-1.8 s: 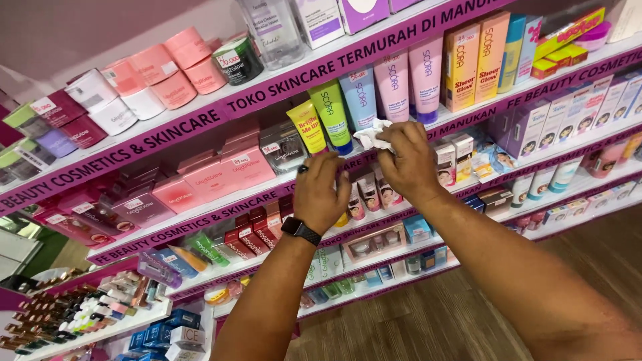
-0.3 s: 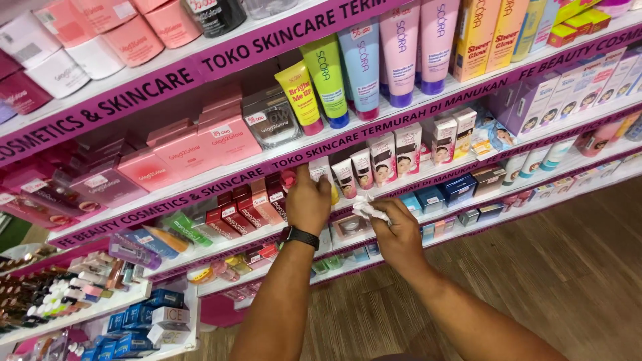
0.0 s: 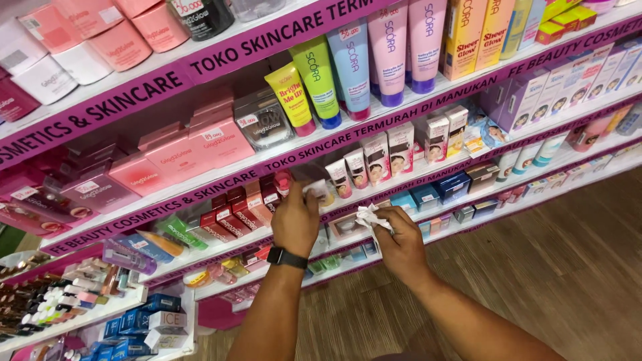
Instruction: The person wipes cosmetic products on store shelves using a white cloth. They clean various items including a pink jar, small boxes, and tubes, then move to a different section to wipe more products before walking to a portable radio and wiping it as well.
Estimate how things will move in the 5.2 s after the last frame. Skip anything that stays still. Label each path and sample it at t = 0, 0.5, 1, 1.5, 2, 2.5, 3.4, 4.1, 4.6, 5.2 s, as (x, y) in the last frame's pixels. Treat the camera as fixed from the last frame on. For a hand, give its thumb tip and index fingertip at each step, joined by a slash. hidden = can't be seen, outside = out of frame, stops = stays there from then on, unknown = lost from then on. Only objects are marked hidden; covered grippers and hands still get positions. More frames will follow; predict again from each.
white cloth: (370, 218) (371, 229) (385, 238) (357, 267) (344, 239) (340, 266) (337, 267) (357, 261) (370, 257) (367, 256)
white cream tube with yellow cap: (318, 193) (350, 243) (367, 255) (341, 237) (350, 252) (337, 239) (326, 246) (342, 252) (347, 250) (341, 253)
left hand: (311, 195)/(308, 188) (330, 229)/(335, 223) (365, 258)/(353, 241) (344, 249)/(347, 235) (326, 267)/(356, 236) (306, 258)/(339, 232) (306, 251)/(339, 235) (327, 249)/(345, 237) (335, 253)/(347, 250) (330, 253)/(343, 251)
right hand: (377, 223)/(372, 219) (367, 234)/(354, 233) (373, 246)/(368, 249) (361, 291)/(354, 270) (346, 294)/(339, 240) (337, 335)/(338, 279) (345, 310)/(337, 272) (359, 271)/(353, 257) (354, 279)/(353, 264) (359, 269)/(350, 258)

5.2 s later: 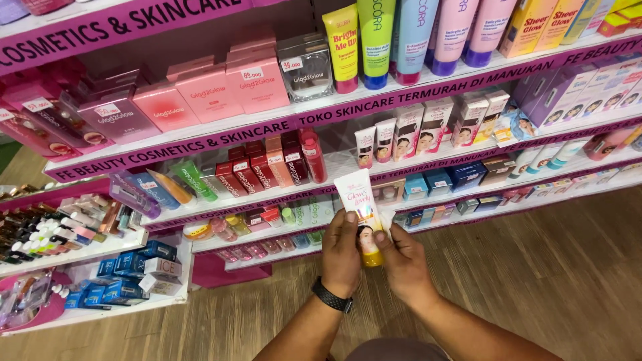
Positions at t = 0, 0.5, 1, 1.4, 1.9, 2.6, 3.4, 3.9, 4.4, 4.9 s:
white cloth: (386, 223) (375, 221) (380, 215) (377, 222) (378, 225) (374, 227) (381, 232) (378, 258) (370, 242) (373, 256)
white cream tube with yellow cap: (361, 217) (352, 215) (356, 218) (358, 223) (354, 228) (352, 228) (363, 224) (372, 222) (359, 217) (370, 219)
left hand: (352, 214)/(364, 215) (341, 211)/(358, 216) (332, 209)/(351, 202) (339, 215)/(335, 191) (344, 209)/(340, 202) (340, 215)/(328, 191) (358, 213)/(352, 204) (361, 222)/(350, 193) (365, 212)/(346, 197) (367, 214)/(352, 180)
right hand: (377, 234)/(367, 224) (367, 243)/(358, 233) (381, 231)/(369, 217) (382, 229)/(372, 222) (375, 240)/(367, 232) (374, 239)/(367, 241) (375, 240)/(374, 232) (391, 220)/(380, 223) (380, 228)/(372, 226) (384, 214)/(364, 222)

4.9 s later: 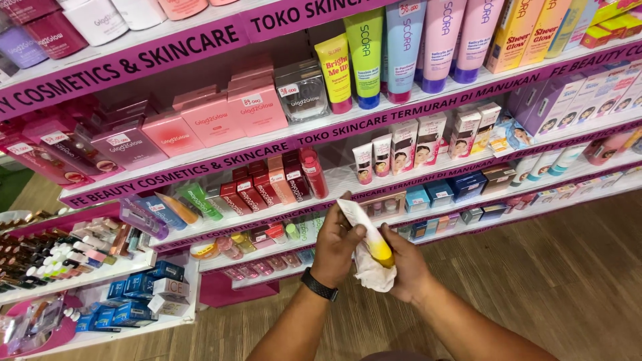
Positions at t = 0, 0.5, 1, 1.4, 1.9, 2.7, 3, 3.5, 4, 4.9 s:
white cloth: (373, 269) (364, 252) (353, 216) (352, 221) (354, 197) (351, 195) (352, 231) (323, 280) outside outside
white cream tube with yellow cap: (366, 232) (341, 190) (345, 177) (343, 174) (340, 169) (336, 166) (338, 165) (338, 165) hidden hidden
left hand: (364, 227)/(349, 194) (338, 186)/(329, 180) (344, 172)/(339, 161) (343, 190)/(332, 171) (345, 204)/(334, 187) (344, 207)/(333, 187) (344, 222)/(340, 211) (316, 277)/(313, 266) outside/(201, 359) outside
right hand: (382, 226)/(363, 235) (360, 229)/(356, 222) (347, 192)/(350, 177) (345, 191)/(350, 178) (342, 195)/(345, 180) (342, 196)/(347, 180) (350, 216)/(346, 206) (322, 269)/(311, 266) (216, 353)/(206, 350) outside

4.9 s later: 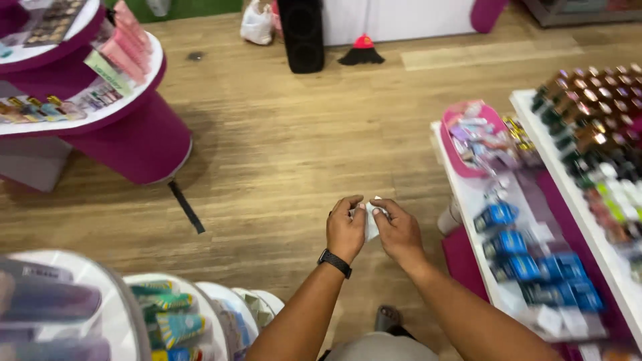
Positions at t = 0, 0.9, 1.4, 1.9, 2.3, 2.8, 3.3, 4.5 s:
white cloth: (371, 220) (306, 78) (307, 16) outside outside outside outside outside
black portable radio speaker: (302, 30) (302, 30) (302, 30) (302, 30) (302, 30) (302, 30) (306, 31) (306, 43)
left hand: (360, 205)/(362, 197) (300, 66)/(308, 70) (302, 9)/(305, 20) outside outside outside outside outside
right hand: (377, 211)/(370, 202) (308, 70)/(302, 67) (307, 7)/(303, 4) outside outside outside outside outside

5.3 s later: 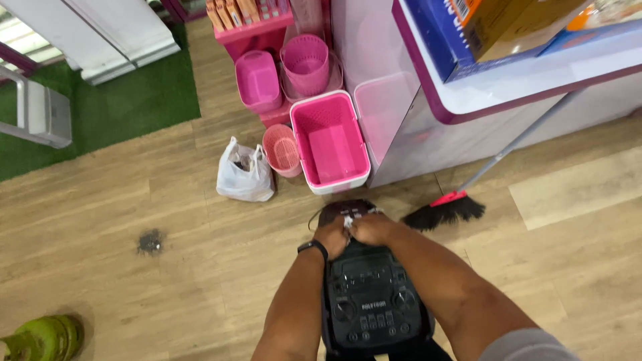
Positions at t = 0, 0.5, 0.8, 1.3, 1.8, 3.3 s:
white cloth: (348, 223) (365, 266) (403, 321) outside outside outside
black portable radio speaker: (371, 283) (377, 308) (393, 339) outside outside outside
left hand: (347, 230)/(342, 228) (364, 270)/(360, 269) (408, 322)/(402, 316) outside outside outside
right hand: (346, 229)/(354, 230) (364, 278)/(370, 281) (403, 341)/(409, 338) outside outside outside

